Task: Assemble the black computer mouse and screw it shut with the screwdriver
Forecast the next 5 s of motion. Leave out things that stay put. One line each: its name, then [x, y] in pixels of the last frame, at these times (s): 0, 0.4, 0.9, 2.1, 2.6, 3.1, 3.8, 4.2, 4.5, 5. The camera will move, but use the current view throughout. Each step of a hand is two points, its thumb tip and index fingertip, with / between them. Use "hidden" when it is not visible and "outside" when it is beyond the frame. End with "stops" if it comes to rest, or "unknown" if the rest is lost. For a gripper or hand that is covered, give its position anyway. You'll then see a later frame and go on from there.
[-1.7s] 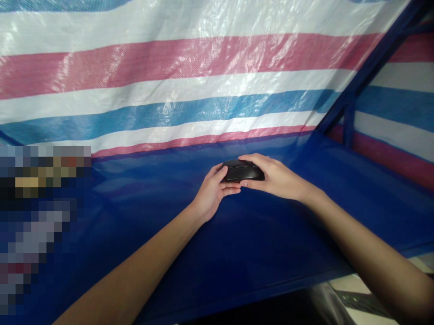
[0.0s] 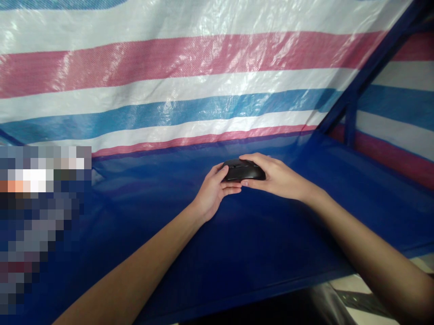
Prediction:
black mouse top shell: [244, 169] [245, 169] [245, 183] stops
black mouse base: [241, 180] [241, 181] [242, 194] stops
left hand: [228, 167]/[231, 165] [230, 166]/[231, 163] [248, 201]/[241, 166] stops
right hand: [243, 181]/[239, 159] [244, 182]/[238, 159] [247, 194]/[235, 176] stops

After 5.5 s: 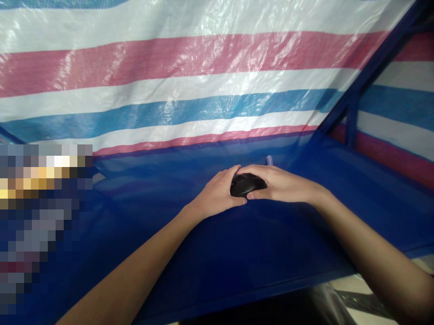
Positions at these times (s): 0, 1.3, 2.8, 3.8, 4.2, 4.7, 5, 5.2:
black mouse top shell: [248, 182] [248, 178] [241, 165] stops
left hand: [246, 202]/[241, 166] [247, 191]/[240, 165] [224, 169]/[222, 161] [222, 170]/[220, 162] [228, 173]/[231, 170] [237, 186]/[239, 185] stops
right hand: [249, 195]/[235, 175] [248, 190]/[235, 171] [250, 163]/[249, 160] [253, 167]/[249, 160] [249, 186]/[244, 188] [247, 188]/[242, 191] [247, 186]/[243, 190] [247, 184]/[243, 187]

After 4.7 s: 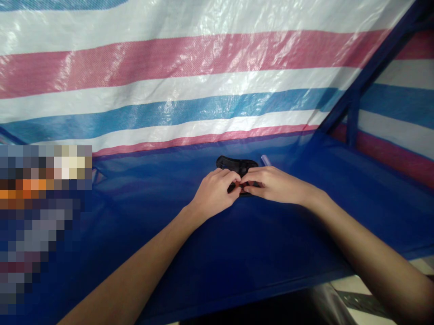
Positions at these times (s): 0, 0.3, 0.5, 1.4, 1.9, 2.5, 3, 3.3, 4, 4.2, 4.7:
green and orange circuit board: [239, 187] [240, 187] [240, 186] [244, 183] [241, 177] [242, 174] [241, 170] stops
left hand: [236, 186]/[238, 185] [235, 186]/[239, 185] [235, 185]/[240, 184] [239, 180]/[242, 179] [244, 180]/[241, 170] [241, 180]/[240, 167] [240, 176]/[236, 165] [241, 177]/[237, 167] [240, 177]/[238, 168] [240, 177]/[238, 168] [242, 177]/[236, 163]
right hand: [247, 188]/[242, 191] [246, 186]/[243, 190] [247, 184]/[242, 187] [244, 188]/[241, 185] [244, 178]/[245, 185] [245, 177]/[247, 182] [245, 181]/[237, 164] stops

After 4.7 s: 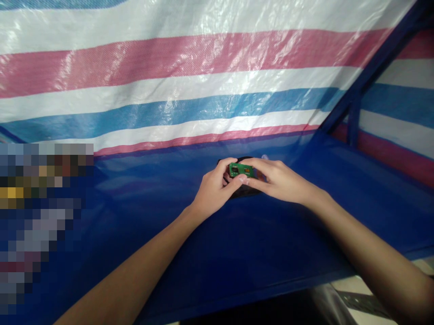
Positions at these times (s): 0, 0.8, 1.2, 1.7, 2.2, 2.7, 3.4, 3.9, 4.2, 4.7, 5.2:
left hand: [243, 177]/[237, 162] [243, 177]/[240, 164] [241, 177]/[238, 159] [236, 177]/[237, 171] [236, 177]/[237, 174] [236, 177]/[238, 172] [235, 176]/[237, 173] [234, 176]/[237, 172] [233, 176]/[235, 172] [233, 176]/[232, 171] [233, 176]/[231, 171]
right hand: [244, 179]/[237, 166] [247, 172]/[250, 182] [245, 176]/[248, 183] [244, 178]/[250, 186] stops

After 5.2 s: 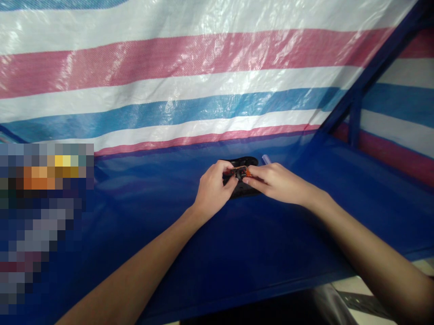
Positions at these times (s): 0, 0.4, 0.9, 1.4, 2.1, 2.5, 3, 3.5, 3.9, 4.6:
green and orange circuit board: [240, 172] [240, 171] [240, 172] [241, 173] [241, 173] [241, 179] [248, 165] [250, 165] [244, 163] [246, 171]
left hand: [233, 176]/[232, 171] [233, 176]/[231, 170] [234, 176]/[232, 172] [235, 177]/[235, 172] [244, 180]/[242, 166] [239, 174]/[232, 157] [237, 169]/[241, 162] [241, 171]/[239, 175] [236, 166]/[235, 172] [244, 174]/[242, 167]
right hand: [245, 179]/[253, 184] [245, 180]/[252, 185] [245, 179]/[252, 185] [246, 178]/[252, 186] [246, 176]/[250, 185] [245, 191]/[234, 159] [254, 163]/[242, 168] [249, 165]/[244, 154] [245, 178]/[236, 161] [249, 169]/[245, 174]

